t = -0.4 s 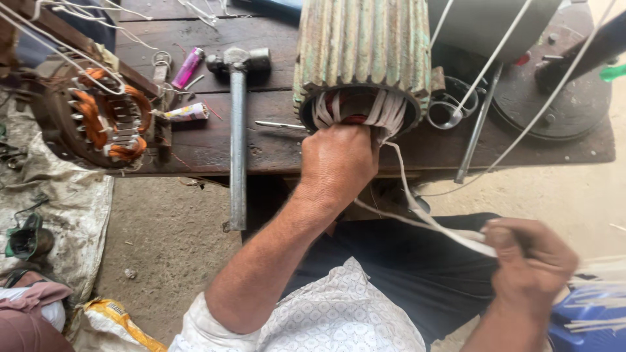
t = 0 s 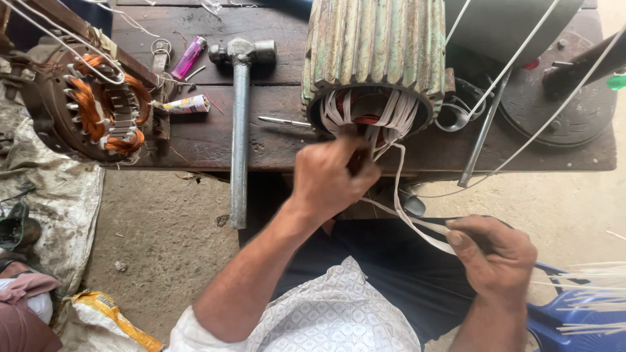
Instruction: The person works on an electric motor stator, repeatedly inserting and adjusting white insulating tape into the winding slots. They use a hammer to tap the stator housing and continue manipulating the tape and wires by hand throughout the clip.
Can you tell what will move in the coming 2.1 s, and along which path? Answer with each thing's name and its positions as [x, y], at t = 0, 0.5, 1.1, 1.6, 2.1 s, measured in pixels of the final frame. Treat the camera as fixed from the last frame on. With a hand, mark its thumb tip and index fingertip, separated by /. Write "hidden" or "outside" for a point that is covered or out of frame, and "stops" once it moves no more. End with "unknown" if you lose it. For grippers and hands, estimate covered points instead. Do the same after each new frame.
white insulating tape: [403, 213] [371, 203] [320, 204] [339, 197] [337, 218]
left hand: [372, 154]/[366, 146] [366, 151]/[369, 150] [253, 255]/[260, 245] [305, 245]/[299, 239] [295, 293]/[285, 285]
right hand: [451, 233]/[456, 224] [379, 276]/[375, 248] [312, 345]/[296, 319] [302, 263]/[294, 245] [284, 307]/[280, 299]

